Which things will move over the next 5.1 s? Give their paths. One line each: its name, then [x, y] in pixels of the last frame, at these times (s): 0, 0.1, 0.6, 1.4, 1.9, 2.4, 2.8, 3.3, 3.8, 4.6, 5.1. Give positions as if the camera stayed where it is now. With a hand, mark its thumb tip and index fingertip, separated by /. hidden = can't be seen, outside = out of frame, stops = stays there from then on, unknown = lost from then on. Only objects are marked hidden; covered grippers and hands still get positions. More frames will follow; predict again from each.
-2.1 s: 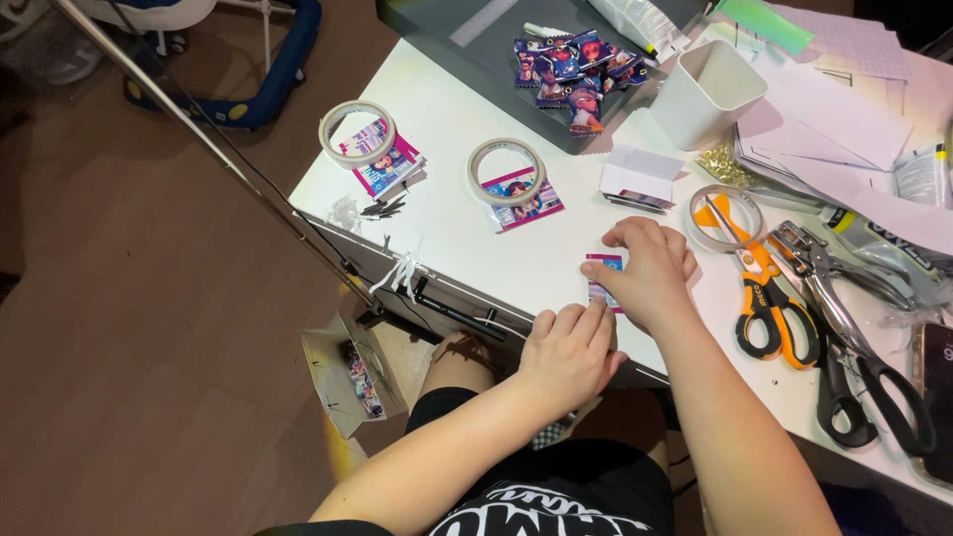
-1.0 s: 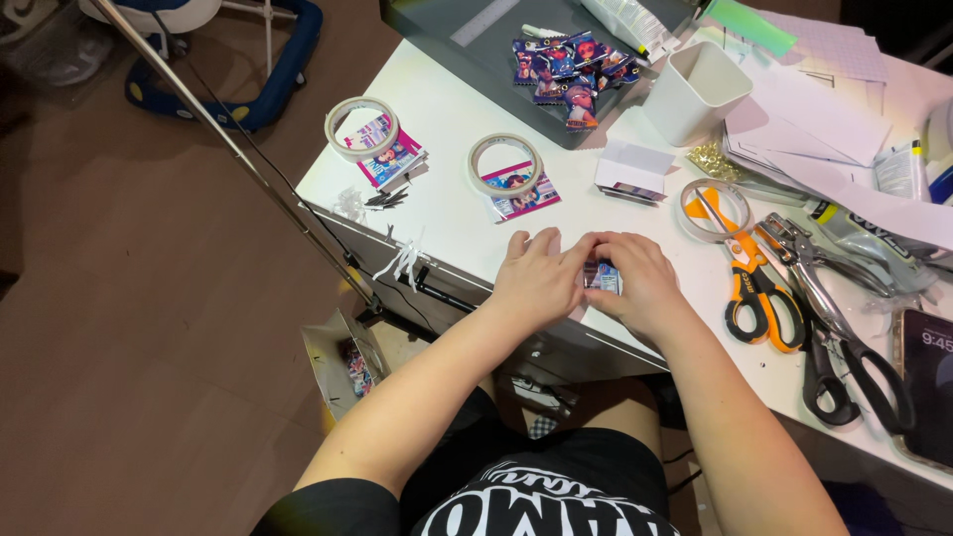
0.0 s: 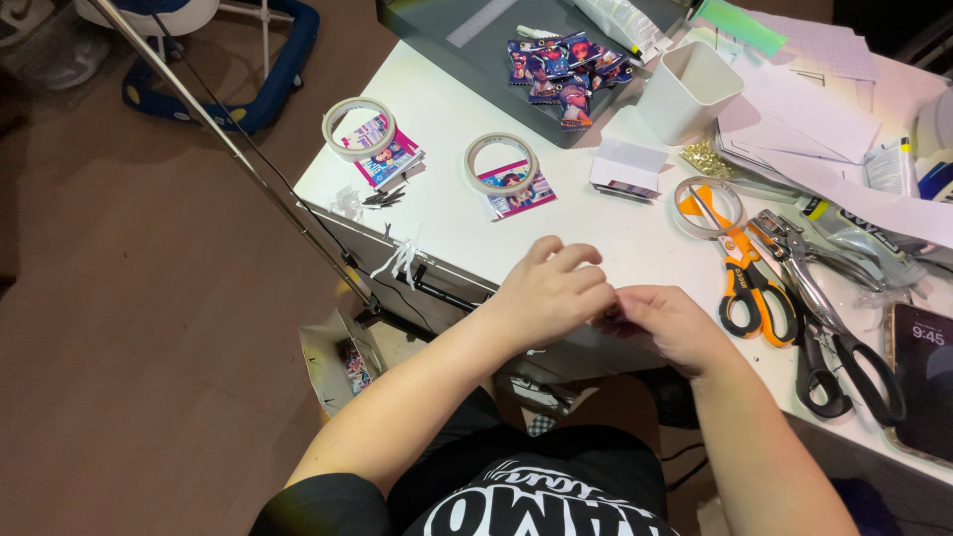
pink and blue printed paper wrapper: [610, 313] [629, 300] [616, 269] hidden hidden hidden hidden hidden hidden hidden hidden
pink and blue printed paper wrapper: [517, 191] [517, 191] [517, 191] [519, 184] [519, 180] [556, 228] [610, 251] [612, 283] [598, 285] [620, 286] [622, 293]
left hand: [606, 291]/[600, 295] [619, 295]/[615, 279] [605, 309]/[598, 277] [509, 210]/[504, 208] [497, 191]/[507, 175] [559, 246]/[543, 254] [582, 258]/[567, 216] [605, 280]/[596, 241] [598, 272]/[602, 248] [623, 292]/[627, 275] [622, 288]/[625, 280]
right hand: [617, 298]/[600, 301] [616, 304]/[605, 290] [625, 263]/[624, 253] [632, 193]/[632, 176] [572, 229]/[569, 218] [593, 230]/[585, 225] [637, 251]/[645, 237] [593, 305]/[616, 260] [605, 300]/[614, 282] [635, 294]/[645, 275] [632, 294]/[638, 282]

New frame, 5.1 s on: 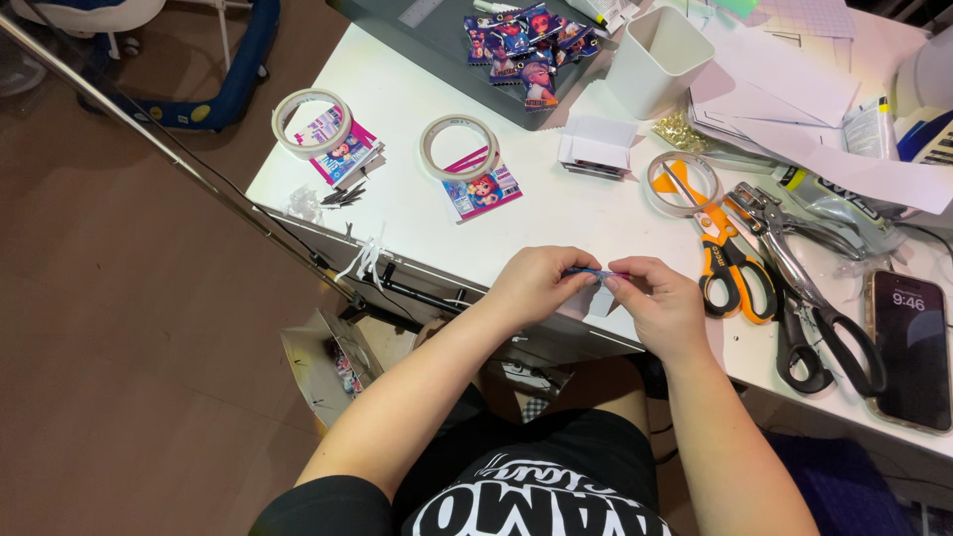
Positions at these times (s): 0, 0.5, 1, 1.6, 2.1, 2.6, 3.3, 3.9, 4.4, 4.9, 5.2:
left hand: [594, 276]/[598, 267] [591, 275]/[593, 260] [587, 263]/[585, 260] [577, 277]/[568, 258] [573, 276]/[569, 254] [569, 278]/[568, 254] [578, 283]/[569, 275] [585, 282]/[582, 272] [581, 281]/[578, 274] [570, 285]/[573, 275] [560, 272]/[573, 269]
right hand: [606, 281]/[612, 268] [609, 280]/[610, 276] [607, 282]/[609, 282] [595, 286]/[603, 282] [596, 273]/[597, 266] [577, 246]/[582, 239] [614, 275]/[612, 261] [604, 282]/[606, 264] [590, 253]/[608, 234] [610, 242]/[626, 226] [600, 305]/[602, 277]

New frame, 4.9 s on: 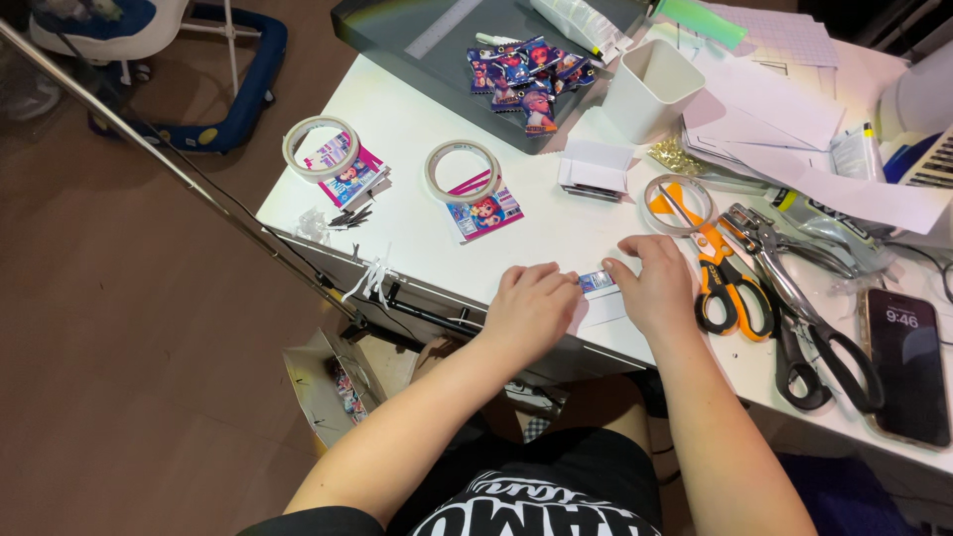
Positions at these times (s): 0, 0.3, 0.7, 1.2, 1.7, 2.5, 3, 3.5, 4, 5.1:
pink and blue printed paper wrapper: [597, 292] [591, 300] [595, 308] [594, 317] [593, 313] [594, 313] [594, 315] [593, 316] [597, 295] [591, 292]
left hand: [571, 305]/[573, 295] [561, 292]/[574, 289] [565, 298]/[576, 294] [581, 342]/[576, 303] [577, 312]/[571, 306] [574, 312]/[571, 306] [573, 317]/[571, 306] [573, 315]/[570, 307] [589, 314]/[580, 306] [584, 308]/[593, 291]
right hand: [610, 263]/[624, 247] [601, 325]/[602, 297] [599, 339]/[603, 321] [594, 346]/[607, 325] [609, 322]/[614, 324] [603, 327]/[616, 332] [604, 326]/[616, 333] [605, 323]/[615, 326] [608, 308]/[611, 295] [607, 308]/[601, 271]

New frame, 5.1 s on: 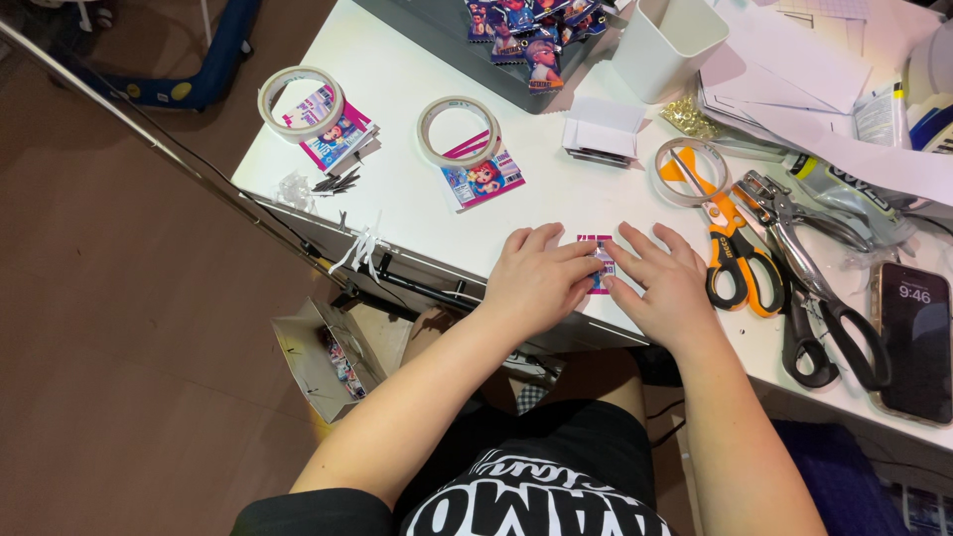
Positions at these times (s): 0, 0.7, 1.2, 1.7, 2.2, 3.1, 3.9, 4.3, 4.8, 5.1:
pink and blue printed paper wrapper: [596, 264] [601, 265] [602, 264] [599, 260] [603, 260] [602, 261] [597, 271] [602, 316] [599, 345] [586, 310]
left hand: [588, 281]/[598, 263] [587, 275]/[600, 253] [603, 282]/[600, 263] [603, 284]/[599, 263] [606, 284]/[598, 263] [606, 282]/[595, 264] [608, 321]/[594, 274] [593, 289]/[596, 301] [597, 298]/[597, 306] [576, 263]/[579, 273]
right hand: [611, 281]/[606, 242] [610, 281]/[605, 242] [619, 273]/[608, 242] [616, 272]/[605, 242] [618, 274]/[604, 242] [617, 287]/[630, 238] [616, 227]/[624, 212] [609, 296]/[606, 286] [600, 301]/[596, 307] [607, 305]/[605, 314]

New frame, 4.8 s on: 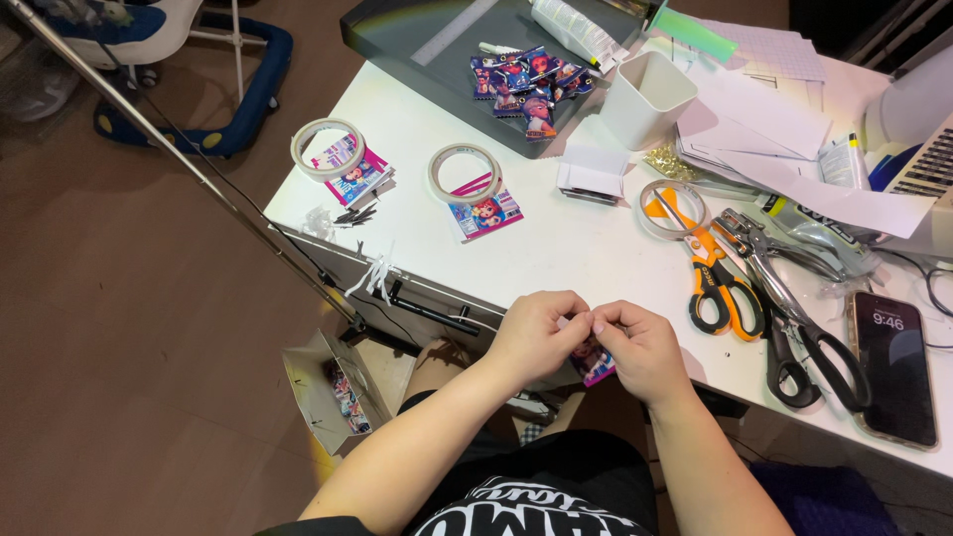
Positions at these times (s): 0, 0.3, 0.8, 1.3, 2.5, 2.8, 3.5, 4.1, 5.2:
pink and blue printed paper wrapper: [591, 356] [579, 326] [581, 280] [590, 177] [596, 185] stops
pink and blue printed paper wrapper: [485, 211] [485, 211] [485, 211] [488, 212] [491, 217] [487, 210] [576, 290] [584, 290] [594, 322]
left hand: [590, 317]/[591, 325] [571, 286]/[575, 295] [560, 259]/[567, 249] [481, 233]/[480, 216] [483, 232]/[491, 228] [483, 227]/[486, 228] [564, 304]/[564, 289] [563, 298]/[559, 258] [583, 323]/[584, 312]
right hand: [595, 323]/[591, 328] [601, 327]/[600, 335] [591, 287]/[596, 276] [616, 187]/[613, 181] [557, 276]/[560, 274] [556, 277]/[560, 276] [583, 298]/[595, 257] [570, 305]/[598, 282] [595, 321]/[595, 322]

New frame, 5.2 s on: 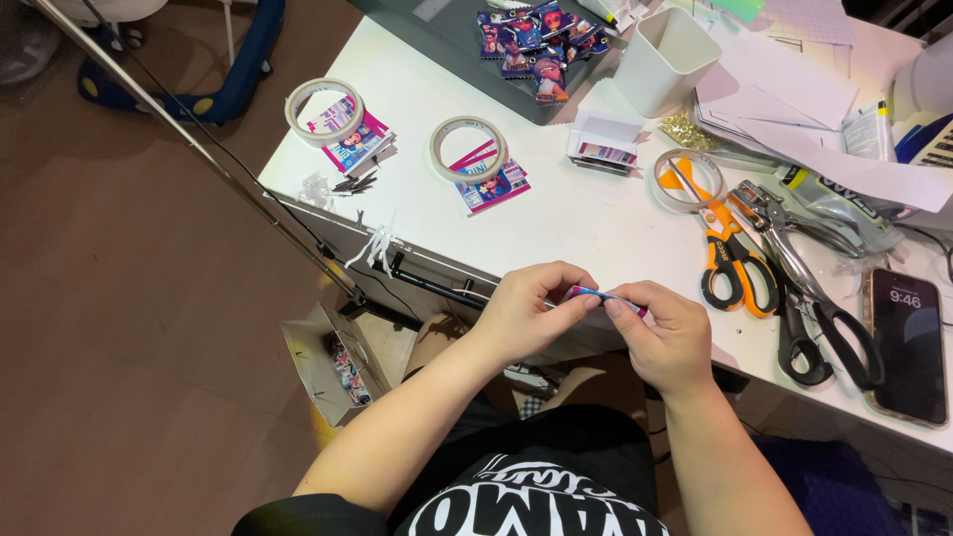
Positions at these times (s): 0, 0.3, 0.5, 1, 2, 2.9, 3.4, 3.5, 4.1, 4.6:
pink and blue printed paper wrapper: [605, 298] [605, 301] [602, 299] [596, 293] [590, 271] [592, 273] [591, 270] [595, 276] [593, 285] [614, 277]
left hand: [593, 299]/[595, 287] [590, 291]/[594, 285] [589, 289]/[594, 285] [594, 271]/[590, 267] [593, 288]/[591, 272] [588, 289]/[590, 274] [582, 301]/[590, 271] [582, 300]/[593, 270] [584, 285]/[593, 279] [598, 291]/[593, 275]
right hand: [606, 297]/[605, 299] [614, 298]/[609, 298] [615, 298]/[610, 299] [617, 296]/[617, 285] [615, 287]/[616, 265] [589, 248]/[605, 221] [617, 302]/[622, 258] [602, 313]/[609, 277] [619, 302]/[615, 296] [639, 270]/[634, 257]

